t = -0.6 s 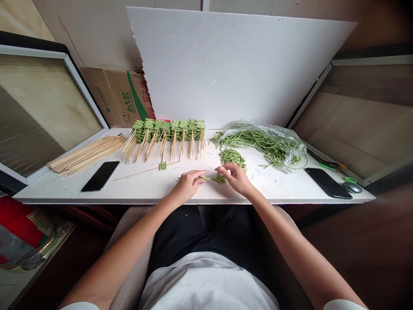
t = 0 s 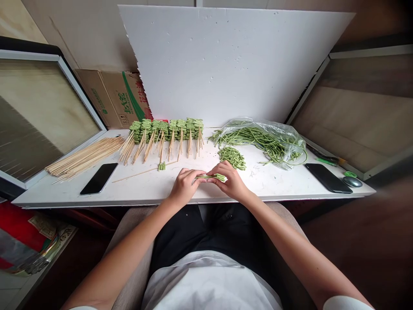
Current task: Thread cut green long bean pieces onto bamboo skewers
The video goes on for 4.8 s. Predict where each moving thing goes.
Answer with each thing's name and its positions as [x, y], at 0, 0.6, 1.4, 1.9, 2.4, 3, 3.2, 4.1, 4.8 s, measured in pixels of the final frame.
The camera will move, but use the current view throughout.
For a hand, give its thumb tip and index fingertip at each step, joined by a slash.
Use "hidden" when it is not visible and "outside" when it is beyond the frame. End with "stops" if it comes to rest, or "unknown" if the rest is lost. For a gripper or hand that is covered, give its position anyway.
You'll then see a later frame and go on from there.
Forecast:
green long bean: [203, 177] [202, 180] [191, 177] [202, 178] [205, 178] [205, 179] [205, 181] [203, 176] [205, 174]
left hand: [205, 178]/[206, 174] [201, 178]/[205, 185] [200, 177]/[203, 176] [202, 179]/[208, 169] [204, 178]/[205, 179] [207, 179]/[205, 179] [206, 179]/[205, 183] [210, 179]/[206, 174] [211, 176]/[211, 178]
right hand: [209, 178]/[207, 176] [213, 180]/[208, 185] [225, 162]/[220, 166] [206, 179]/[204, 177] [207, 178]/[207, 179] [212, 177]/[208, 179] [213, 179]/[207, 181] [209, 177]/[210, 178] [208, 177]/[211, 179]

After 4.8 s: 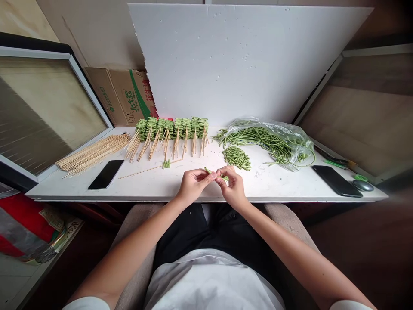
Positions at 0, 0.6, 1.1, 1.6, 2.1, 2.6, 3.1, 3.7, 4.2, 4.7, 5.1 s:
bamboo skewer with bean pieces: [151, 169] [151, 169] [151, 169] [151, 169] [151, 169] [151, 169] [151, 168] [155, 161] [186, 155] [188, 157] [188, 158]
green long bean: [210, 173] [209, 174] [211, 177] [196, 171] [195, 172] [208, 178] [215, 167] [225, 162] [233, 155] stops
cut green bean piece: hidden hidden hidden [220, 180] [231, 171] hidden hidden hidden hidden hidden hidden
left hand: [217, 175]/[217, 177] [214, 176]/[211, 173] [214, 180]/[215, 177] [206, 172]/[205, 172] [205, 174]/[203, 171] [207, 179]/[211, 169] [153, 170]/[154, 164] [149, 164]/[149, 165] [165, 155]/[170, 157] [169, 158]/[174, 160] [169, 158]/[174, 160]
right hand: [214, 176]/[216, 178] [217, 174]/[215, 173] [218, 175]/[216, 178] [214, 177]/[212, 181] [228, 167]/[230, 171] [207, 182]/[206, 176] [216, 170]/[214, 170] [227, 162]/[224, 163] [236, 156]/[231, 156] stops

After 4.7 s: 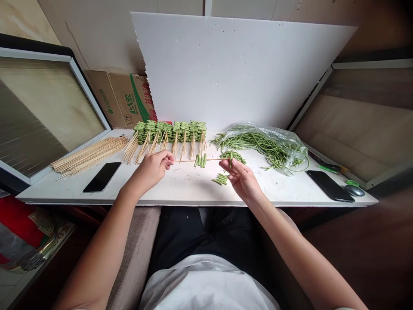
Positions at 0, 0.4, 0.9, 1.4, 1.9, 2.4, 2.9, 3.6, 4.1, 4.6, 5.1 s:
bamboo skewer with bean pieces: [186, 161] [186, 162] [185, 162] [185, 162] [187, 162] [187, 163] [186, 164] [185, 162] [191, 166] [197, 165] [191, 160]
green long bean: [230, 162] [229, 163] [228, 163] [228, 164] [230, 163] [230, 164] [227, 163] [226, 165] [222, 165] [222, 163] [210, 155]
left hand: [167, 161]/[172, 163] [167, 161]/[172, 163] [167, 162]/[173, 164] [166, 163]/[173, 164] [168, 165]/[178, 165] [167, 167]/[179, 166] [171, 166]/[179, 167] [166, 166]/[181, 165] [173, 168]/[186, 169] [184, 165]/[189, 169] [179, 162]/[183, 165]
right hand: [232, 160]/[228, 160] [230, 161]/[228, 161] [230, 161]/[226, 162] [230, 161]/[227, 162] [232, 160]/[230, 162] [231, 162]/[229, 163] [229, 164]/[228, 163] [230, 165]/[228, 165] [225, 170]/[225, 169] [228, 167]/[225, 163] [231, 170]/[230, 173]

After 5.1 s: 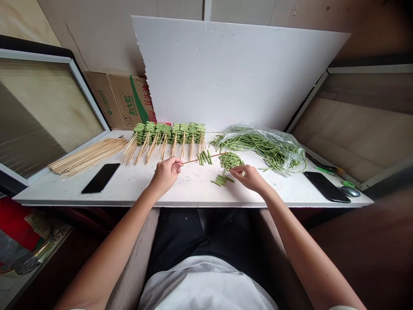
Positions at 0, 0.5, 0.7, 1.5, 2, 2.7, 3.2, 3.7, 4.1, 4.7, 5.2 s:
bamboo skewer with bean pieces: [190, 161] [191, 166] [191, 166] [193, 165] [193, 165] [192, 165] [194, 166] [199, 169] [199, 170] [191, 162] [191, 164]
green long bean: [209, 157] [209, 165] [209, 166] [212, 161] [213, 162] [214, 162] [214, 165] [219, 169] [218, 169] [209, 158] [209, 161]
cut green bean piece: [229, 179] [233, 171] [233, 166] [236, 159] [235, 160] [235, 163] [230, 162] [223, 167] [222, 168] [212, 157] [212, 160]
left hand: [178, 164]/[182, 166] [182, 164]/[184, 168] [182, 165]/[184, 169] [181, 165]/[184, 168] [181, 165]/[184, 169] [176, 167]/[183, 167] [173, 171]/[184, 170] [179, 173]/[189, 174] [179, 174]/[190, 174] [178, 166]/[183, 169] [178, 167]/[183, 169]
right hand: [229, 172]/[229, 174] [231, 173]/[232, 174] [231, 167]/[231, 165] [238, 159]/[234, 158] [237, 160]/[233, 160] [235, 162]/[234, 161] [234, 164]/[234, 162] [225, 171]/[225, 169] [224, 171]/[225, 170] [225, 174]/[223, 175] [223, 175]/[221, 174]

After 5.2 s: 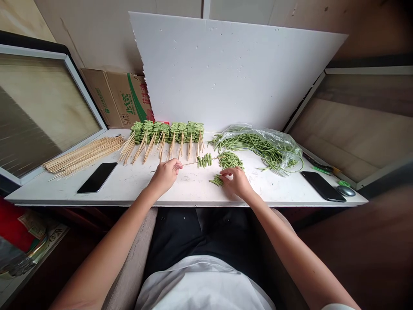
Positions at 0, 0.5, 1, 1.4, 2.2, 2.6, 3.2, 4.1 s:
bamboo skewer with bean pieces: [190, 164] [192, 163] [194, 165] [193, 164] [190, 166] [195, 167] [195, 165] [198, 166]
green long bean: [208, 160] [212, 159] [214, 161] [213, 161] [213, 163] [215, 164] stops
cut green bean piece: [210, 159] [214, 158] [217, 161] [216, 160] [216, 162] [218, 163] stops
cut green bean piece: [221, 177] [234, 159] [236, 157] [235, 157] stops
right hand: [221, 175]/[220, 174] [236, 160]/[233, 157] [238, 158]/[234, 156] [237, 158]/[233, 157] stops

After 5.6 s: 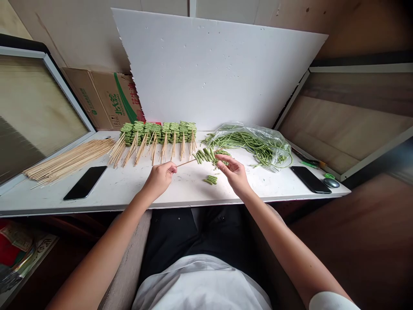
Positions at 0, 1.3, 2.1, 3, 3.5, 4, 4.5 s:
cut green bean piece: [212, 177] [229, 155] [227, 157] [225, 158] [225, 158] [225, 159] [224, 162]
right hand: [217, 163]/[215, 160] [230, 155]/[226, 157] [230, 155]/[225, 155] [227, 156]/[222, 158] [227, 156]/[222, 157] [227, 157]/[222, 158] [224, 159]/[221, 161]

